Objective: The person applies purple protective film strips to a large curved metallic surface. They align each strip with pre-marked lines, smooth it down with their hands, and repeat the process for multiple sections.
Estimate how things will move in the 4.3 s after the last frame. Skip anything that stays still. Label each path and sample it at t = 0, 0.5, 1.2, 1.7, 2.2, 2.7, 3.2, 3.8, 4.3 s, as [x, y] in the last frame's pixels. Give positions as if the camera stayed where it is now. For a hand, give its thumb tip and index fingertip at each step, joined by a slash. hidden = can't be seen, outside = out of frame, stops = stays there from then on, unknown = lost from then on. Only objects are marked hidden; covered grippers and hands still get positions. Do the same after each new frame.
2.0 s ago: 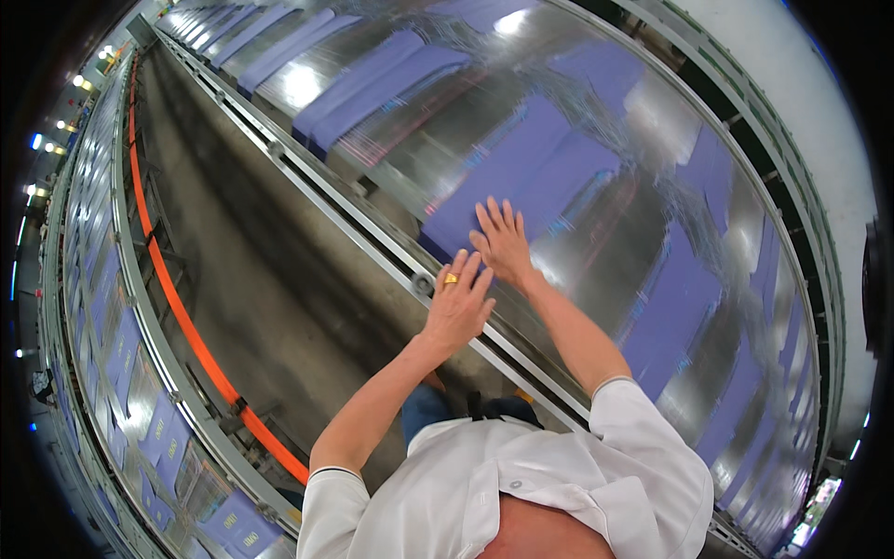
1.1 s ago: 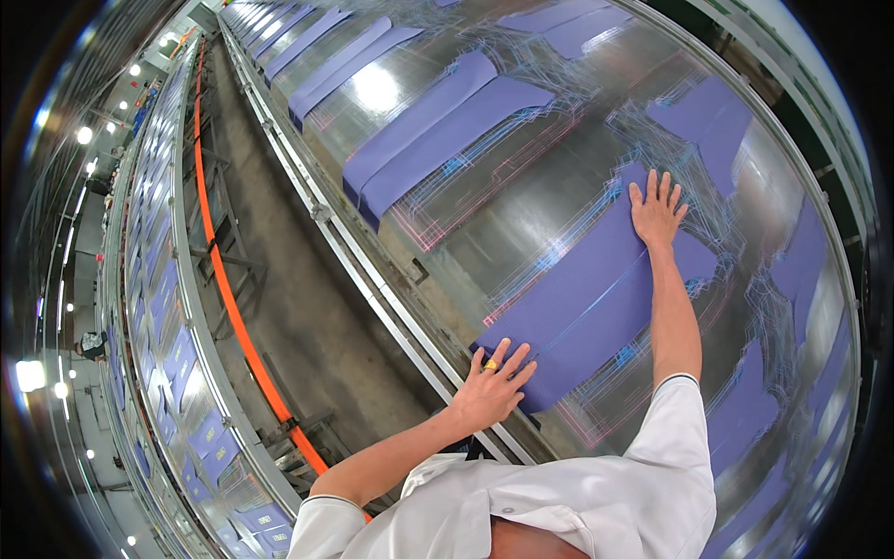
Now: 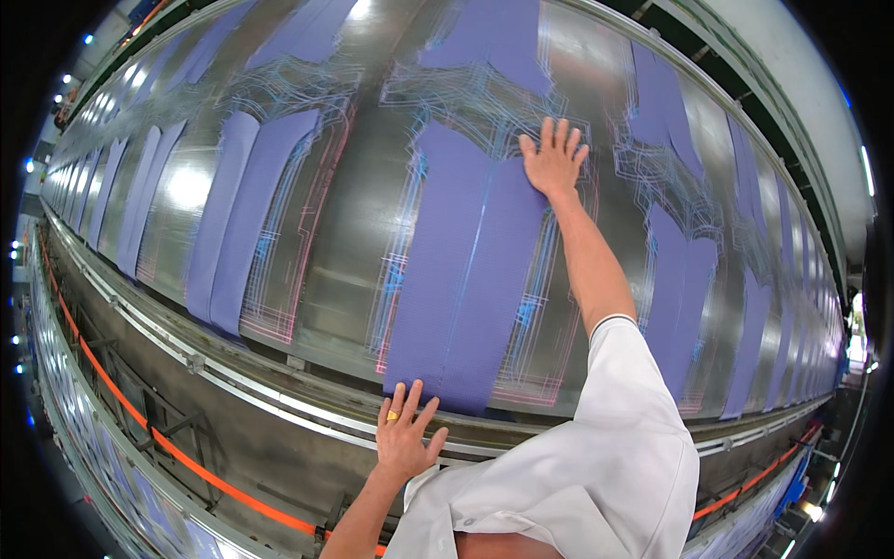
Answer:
left hand: [442, 431]/[435, 402] [447, 426]/[439, 399] [447, 425]/[438, 398] [439, 421]/[393, 386] [434, 423]/[414, 388] [350, 447]/[322, 425] [232, 416]/[206, 397] [203, 328]/[188, 299] [206, 327]/[201, 304]
right hand: [517, 145]/[541, 125] [422, 284]/[433, 235] [413, 169]/[429, 132] [390, 387]/[381, 342] [439, 270]/[456, 221] [469, 216]/[509, 198] [235, 296]/[239, 259] [248, 156]/[265, 127] [242, 163]/[263, 128]

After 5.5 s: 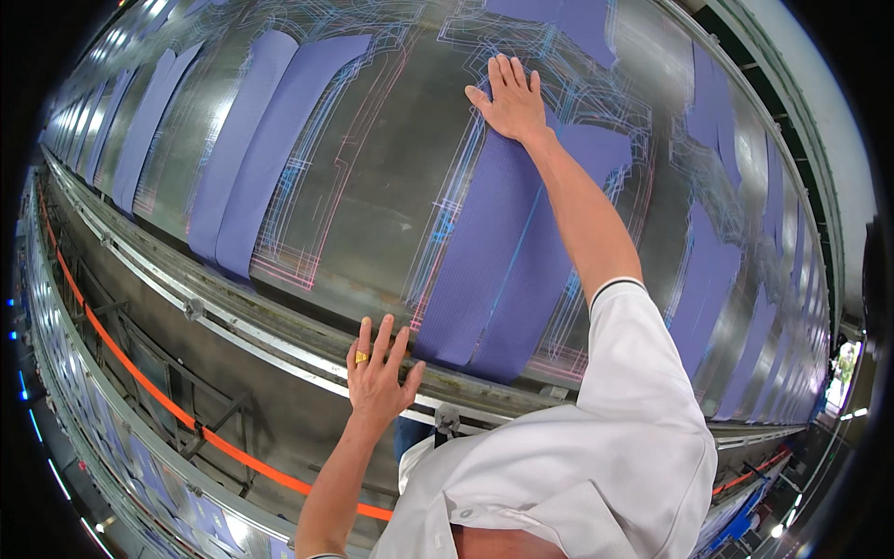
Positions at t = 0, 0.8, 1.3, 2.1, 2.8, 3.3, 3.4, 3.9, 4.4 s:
left hand: [416, 362]/[404, 329] [408, 360]/[398, 328] [410, 352]/[400, 320] [408, 352]/[400, 320] [300, 389]/[275, 365] [196, 258]/[176, 235] [197, 259]/[175, 236] [204, 267]/[183, 241] [206, 259]/[187, 236]
right hand: [469, 89]/[493, 58] [565, 119]/[608, 114] [488, 225]/[523, 179] [450, 261]/[467, 207] [443, 201]/[483, 180] [236, 197]/[240, 162] [240, 173]/[248, 138] [301, 47]/[327, 22] [228, 257]/[229, 214]

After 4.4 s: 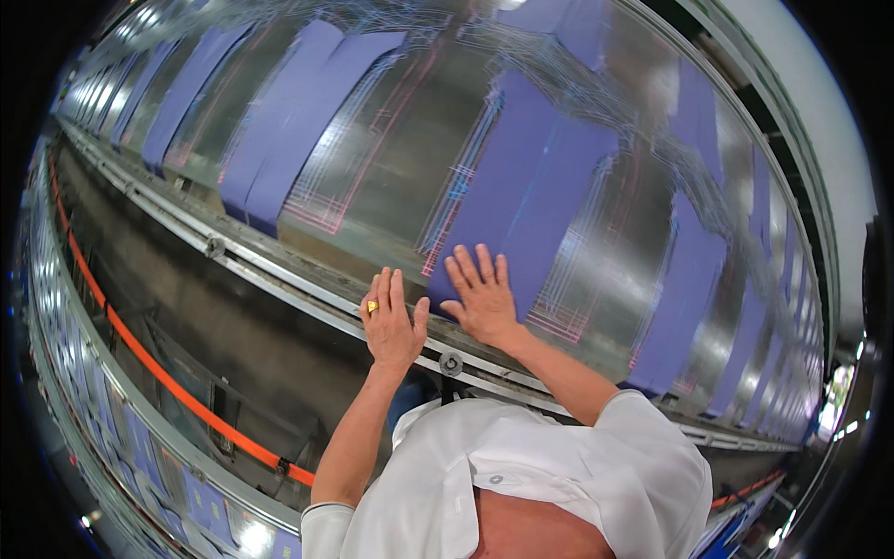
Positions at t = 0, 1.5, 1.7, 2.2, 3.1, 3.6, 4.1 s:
left hand: [424, 303]/[395, 273] [416, 309]/[387, 279] [418, 311]/[388, 282] [418, 302]/[391, 274] [430, 322]/[408, 284] [262, 395]/[245, 388] [182, 302]/[164, 290]
right hand: [444, 302]/[453, 257] [542, 153]/[576, 137] [568, 123]/[603, 123] [461, 251]/[483, 204] [451, 225]/[477, 188] [478, 208]/[505, 185] [351, 77]/[374, 53]

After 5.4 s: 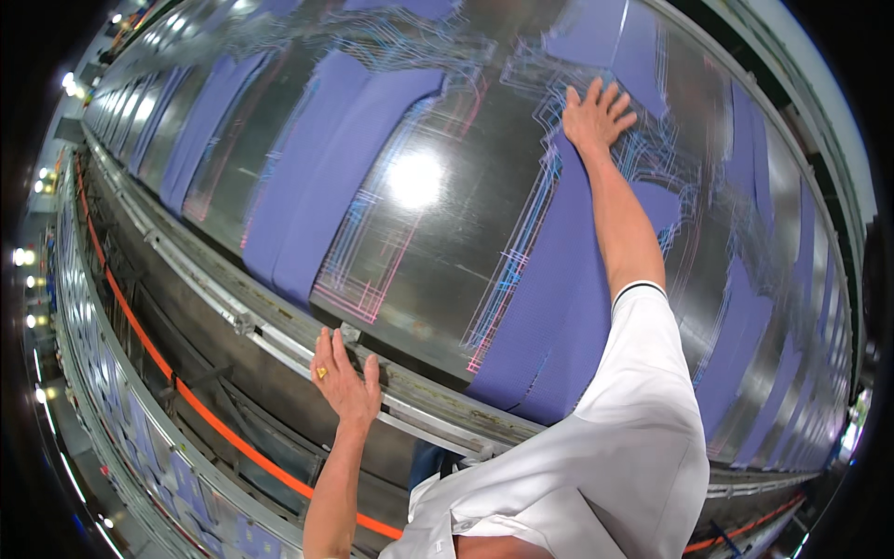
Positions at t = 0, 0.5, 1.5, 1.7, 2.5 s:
left hand: [370, 357]/[335, 331] [387, 354]/[349, 327] [265, 286]/[252, 252] [265, 281]/[253, 252] [260, 275]/[251, 250]
right hand: [574, 89]/[603, 79] [305, 220]/[329, 175] [388, 57]/[427, 37] [400, 53]/[439, 34] [320, 208]/[338, 162]

